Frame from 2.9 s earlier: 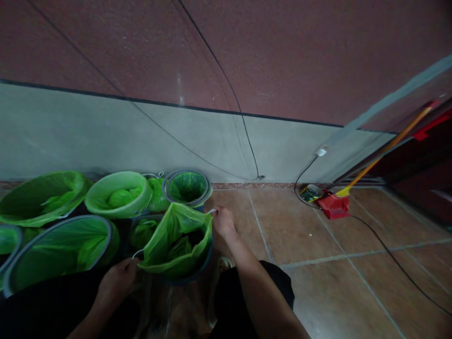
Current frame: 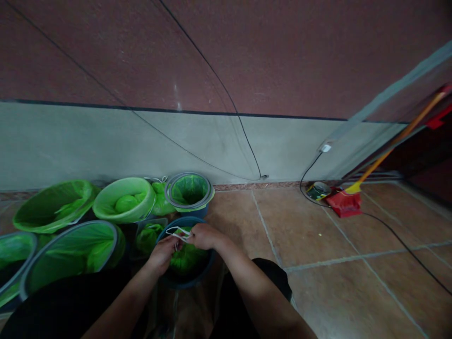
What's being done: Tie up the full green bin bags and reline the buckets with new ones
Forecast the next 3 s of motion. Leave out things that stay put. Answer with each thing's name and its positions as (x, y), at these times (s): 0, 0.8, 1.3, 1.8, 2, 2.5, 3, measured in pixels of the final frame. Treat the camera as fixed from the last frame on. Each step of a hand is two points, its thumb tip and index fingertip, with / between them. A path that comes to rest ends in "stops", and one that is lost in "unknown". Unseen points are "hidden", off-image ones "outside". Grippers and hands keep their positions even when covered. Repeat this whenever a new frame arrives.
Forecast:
left hand: (183, 236)/(184, 243) (178, 244)/(184, 240) (179, 238)/(183, 236) (180, 241)/(184, 241) (179, 242)/(183, 242) stops

